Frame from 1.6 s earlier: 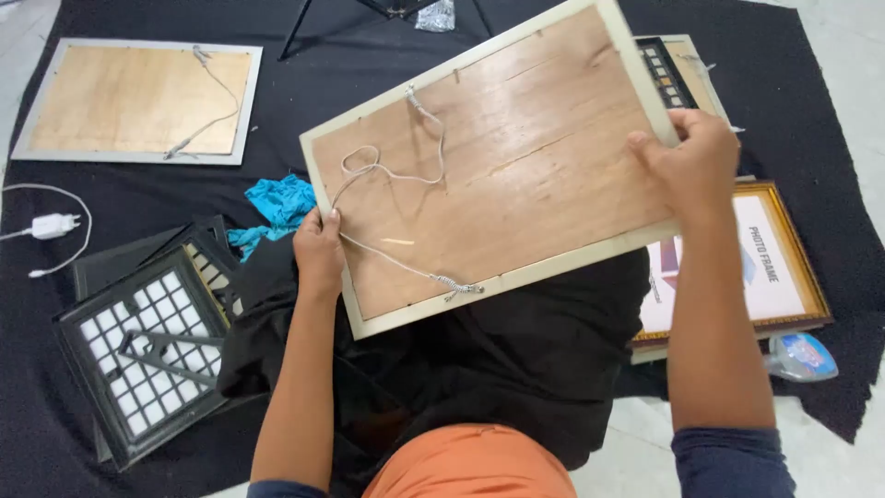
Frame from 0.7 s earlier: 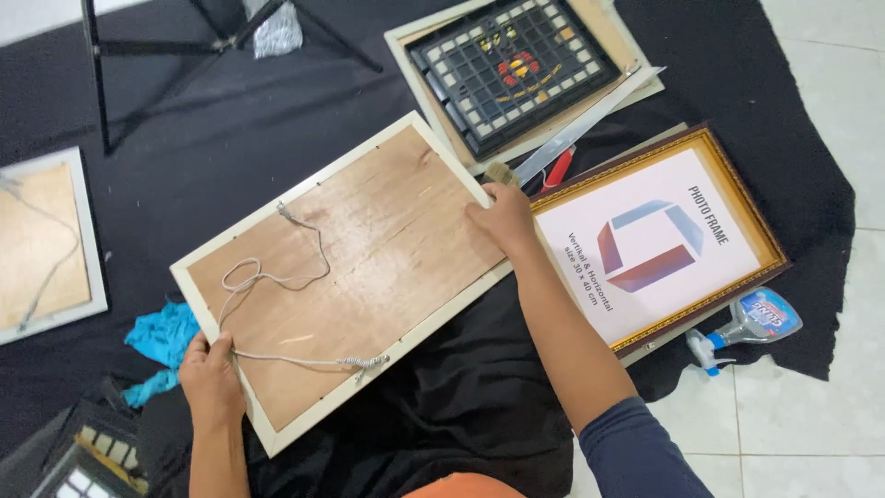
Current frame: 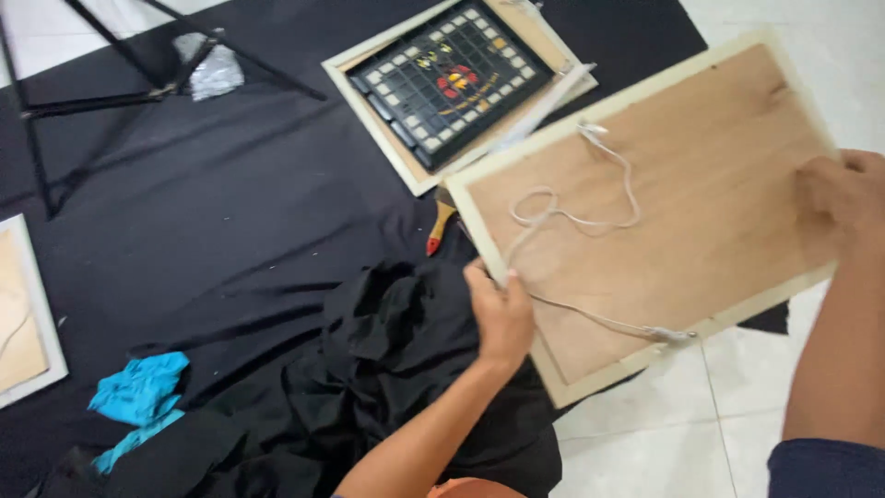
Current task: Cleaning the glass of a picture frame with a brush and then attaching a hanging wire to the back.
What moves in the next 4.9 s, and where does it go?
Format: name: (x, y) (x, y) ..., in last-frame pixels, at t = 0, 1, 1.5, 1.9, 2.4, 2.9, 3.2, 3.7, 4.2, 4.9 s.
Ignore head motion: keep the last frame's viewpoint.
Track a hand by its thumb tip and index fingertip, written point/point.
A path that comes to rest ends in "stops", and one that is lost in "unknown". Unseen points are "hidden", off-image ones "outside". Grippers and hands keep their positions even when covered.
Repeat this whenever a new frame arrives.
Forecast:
cream picture frame with plywood back and white cord: (657, 214) (594, 252) (589, 256) (589, 266) (548, 254) (548, 254) (548, 254) (548, 254) hidden hidden
left hand: (512, 276)/(495, 259) (536, 299)/(512, 314) (544, 302)/(513, 322) (553, 309)/(516, 323) (464, 336)/(473, 310) (148, 369)/(148, 363) (134, 385)/(145, 391) (42, 461)/(99, 440) (33, 455)/(92, 427) outside/(56, 441)
right hand: (812, 166)/(817, 172) (671, 187)/(690, 189) (661, 196)/(681, 196) (637, 195)/(680, 186) (417, 201)/(420, 168) (234, 357)/(246, 335) (168, 403)/(177, 386) (94, 396)/(112, 390) (92, 386)/(115, 378) (94, 385)/(117, 375)

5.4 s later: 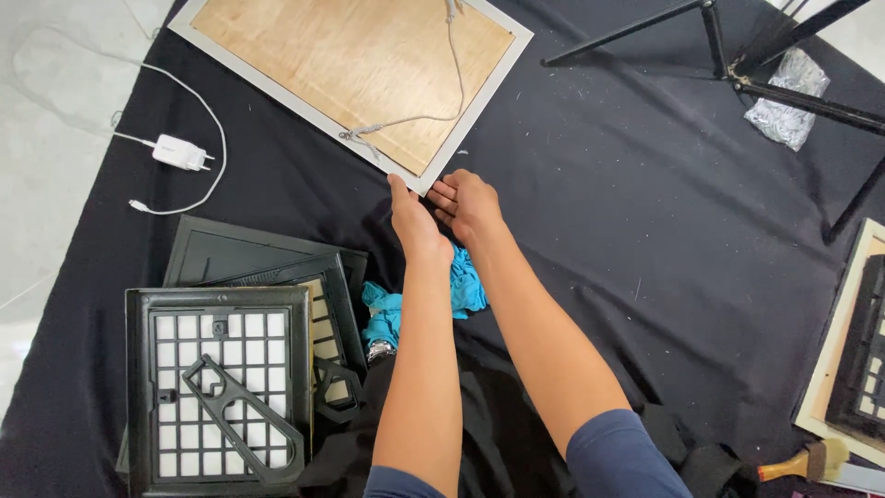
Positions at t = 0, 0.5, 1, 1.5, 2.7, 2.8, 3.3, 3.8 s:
black tulip picture frame with white-edged plywood back: (354, 58) (354, 58) (354, 58) (344, 54) (330, 46) (337, 45) (330, 53) (336, 54)
left hand: (387, 158)/(401, 177) (385, 156)/(405, 178) (380, 159)/(403, 179) (382, 169)/(406, 178) (379, 156)/(376, 194) (383, 176)/(399, 186) (380, 179)/(384, 205) (371, 189)/(378, 196)
right hand: (451, 178)/(450, 178) (445, 180)/(440, 181) (440, 179)/(437, 183) (434, 178)/(424, 166) (494, 84)/(515, 71) (498, 71)/(517, 36) (515, 46)/(525, 25) (528, 36)/(522, 35)

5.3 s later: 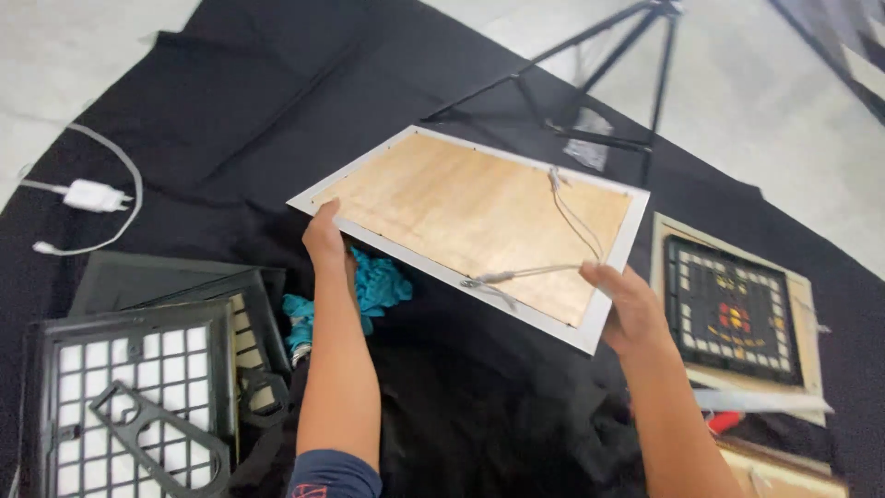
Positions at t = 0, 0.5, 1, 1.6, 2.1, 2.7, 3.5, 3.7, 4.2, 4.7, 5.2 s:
black tulip picture frame with white-edged plywood back: (473, 221) (544, 275) (553, 287) (609, 327) (618, 334) (595, 300) (570, 281) (599, 282) (549, 295) (526, 298) (527, 304)
left hand: (343, 191)/(332, 194) (397, 222)/(389, 215) (396, 245)/(388, 229) (424, 257)/(427, 260) (443, 268)/(433, 253) (429, 195)/(416, 209) (419, 218)/(420, 204) (419, 206)/(429, 209) (428, 221)/(410, 236) (411, 231)/(401, 244) (423, 241)/(407, 252)
right hand: (583, 271)/(585, 255) (615, 358)/(613, 343) (603, 346)/(610, 326) (656, 350)/(636, 345) (738, 345)/(666, 352) (721, 349)/(653, 320) (658, 328)/(658, 310) (674, 320)/(675, 310) (637, 325)/(638, 326) (597, 326)/(607, 324) (598, 341)/(611, 329)

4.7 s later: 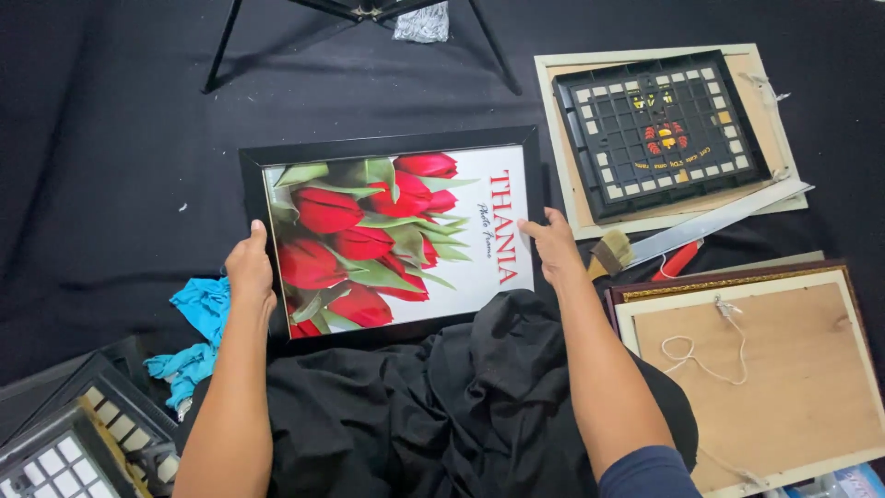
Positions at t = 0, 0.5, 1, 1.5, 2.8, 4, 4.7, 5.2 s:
black tulip picture frame with white-edged plywood back: (398, 238) (400, 244) (402, 249) (398, 252) (411, 253) (392, 240) stops
paintbrush with red-tipped wooden handle: (603, 261) (603, 261) (603, 261) (597, 272) (543, 373) (259, 388) (460, 295) (414, 322)
left hand: (258, 220)/(266, 236) (277, 224)/(278, 240) (286, 226)/(270, 243) (283, 275)/(258, 281) (391, 349)/(390, 265) (314, 365)/(280, 267) (307, 360)/(268, 267) (256, 333)/(273, 264)
right hand: (515, 218)/(533, 208) (522, 235)/(537, 212) (531, 246)/(541, 217) (568, 283)/(585, 271) (483, 302)/(495, 306) (317, 340)/(315, 330) (496, 265)/(496, 255) (431, 305)/(427, 294)

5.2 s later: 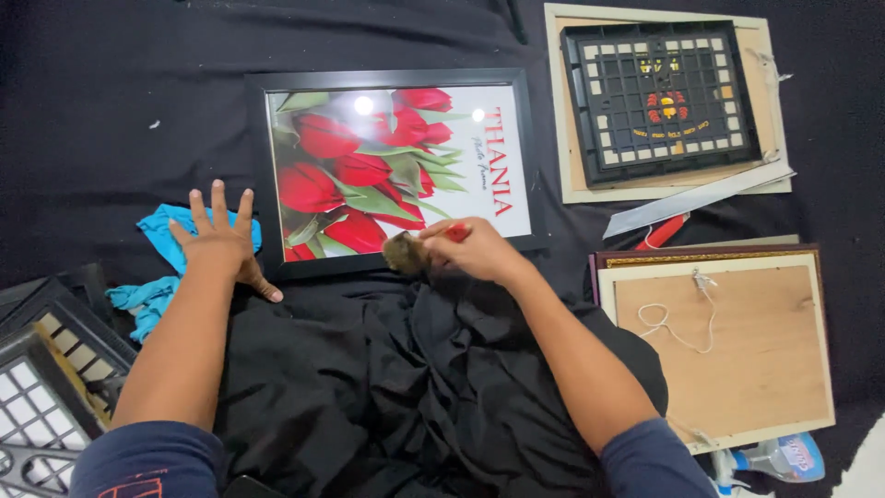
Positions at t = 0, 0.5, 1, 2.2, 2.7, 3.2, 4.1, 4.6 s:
paintbrush with red-tipped wooden handle: (426, 245) (451, 221) (322, 274) (310, 106) (552, 85) (579, 218) (428, 227) (448, 218)
left hand: (229, 261)/(255, 188) (254, 284)/(255, 187) (256, 273)/(258, 193) (261, 291)/(267, 193) (291, 292)/(281, 190) (303, 294)/(266, 189) (299, 295)/(265, 185) (301, 297)/(264, 192)
right hand: (426, 245)/(421, 235) (448, 218)/(449, 210) (326, 283)/(316, 270) (310, 107)/(310, 99) (547, 87)/(548, 89) (579, 196)/(597, 197) (430, 225)/(429, 223) (447, 235)/(444, 229)

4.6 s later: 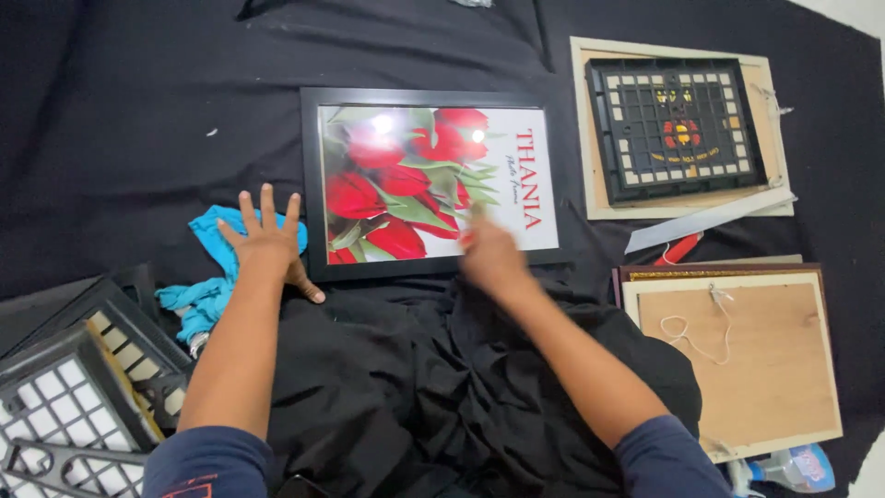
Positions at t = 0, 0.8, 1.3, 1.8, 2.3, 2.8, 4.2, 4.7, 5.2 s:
paintbrush with red-tipped wooden handle: (473, 227) (419, 240) (503, 171) (429, 141) (489, 127) (344, 136) (538, 98) (387, 106) (598, 217)
left hand: (321, 300)/(292, 197) (304, 280)/(304, 190) (298, 274)/(315, 195) (288, 280)/(315, 192) (299, 281)/(316, 190) (293, 278)/(307, 190) (300, 273)/(307, 188) (284, 274)/(307, 188) (276, 287)/(309, 199)
right hand: (472, 243)/(468, 237) (417, 253)/(409, 245) (505, 178)/(505, 157) (430, 141)/(422, 135) (493, 127)/(492, 128) (344, 138)/(336, 131) (541, 98)/(536, 104) (390, 107)/(386, 96) (589, 221)/(592, 227)

